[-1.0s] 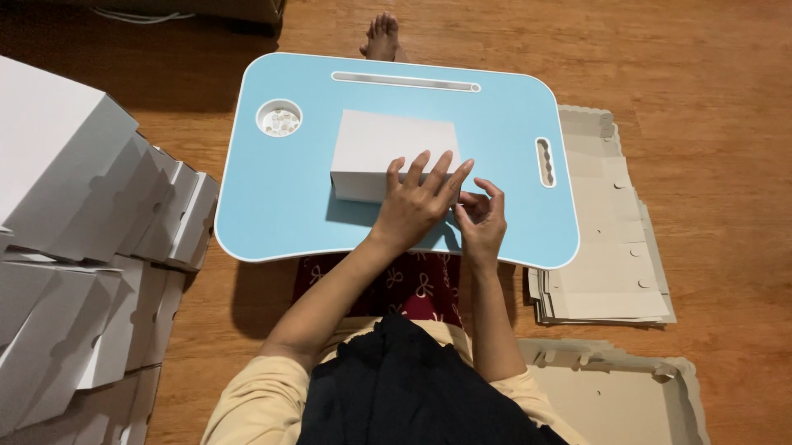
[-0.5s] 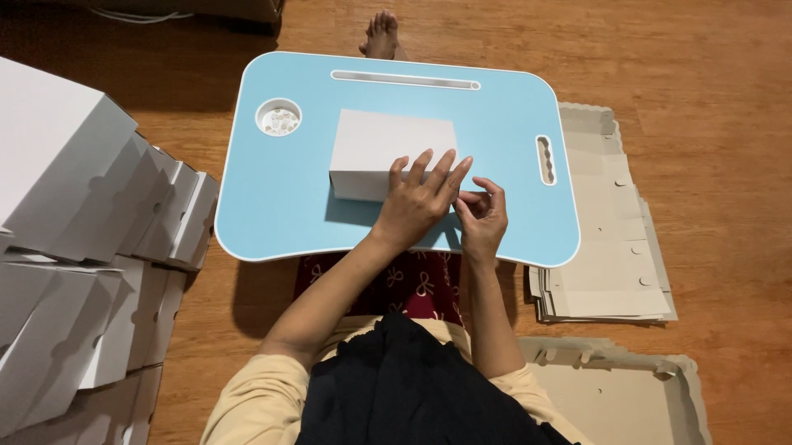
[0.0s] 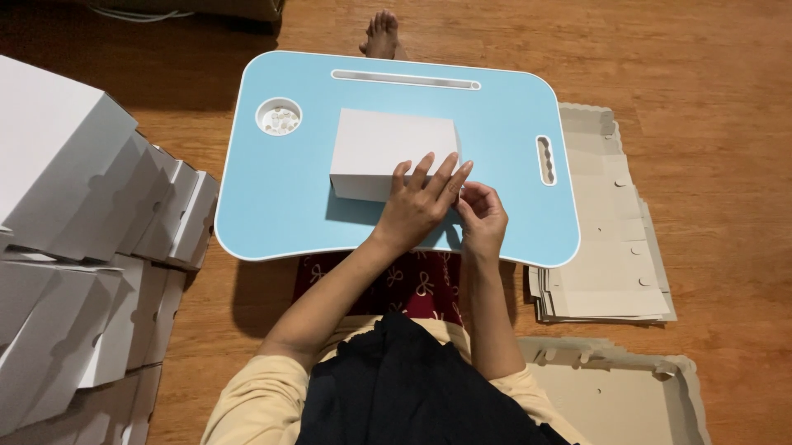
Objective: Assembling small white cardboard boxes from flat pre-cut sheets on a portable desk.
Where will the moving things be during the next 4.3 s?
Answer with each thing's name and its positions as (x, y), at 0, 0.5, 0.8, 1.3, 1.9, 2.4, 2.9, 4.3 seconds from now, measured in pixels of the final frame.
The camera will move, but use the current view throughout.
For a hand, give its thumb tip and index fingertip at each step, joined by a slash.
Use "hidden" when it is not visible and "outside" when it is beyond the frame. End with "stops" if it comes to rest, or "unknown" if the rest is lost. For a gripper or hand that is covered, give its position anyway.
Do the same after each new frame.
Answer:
white cardboard box: (395, 155) (393, 157) (392, 158) (393, 160) (392, 157) (395, 158) (394, 157) (284, 199)
left hand: (453, 188)/(472, 166) (453, 182)/(472, 157) (458, 183)/(472, 151) (453, 189)/(472, 170) (440, 201)/(437, 165) (378, 164)/(377, 136) (371, 162)/(370, 133) (269, 243)/(215, 215)
right hand: (453, 199)/(468, 183) (449, 203)/(467, 179) (451, 201)/(472, 180) (456, 201)/(473, 185) (480, 175)/(477, 161) (379, 163)/(384, 145) (402, 161)/(415, 134) (329, 201)/(344, 172)

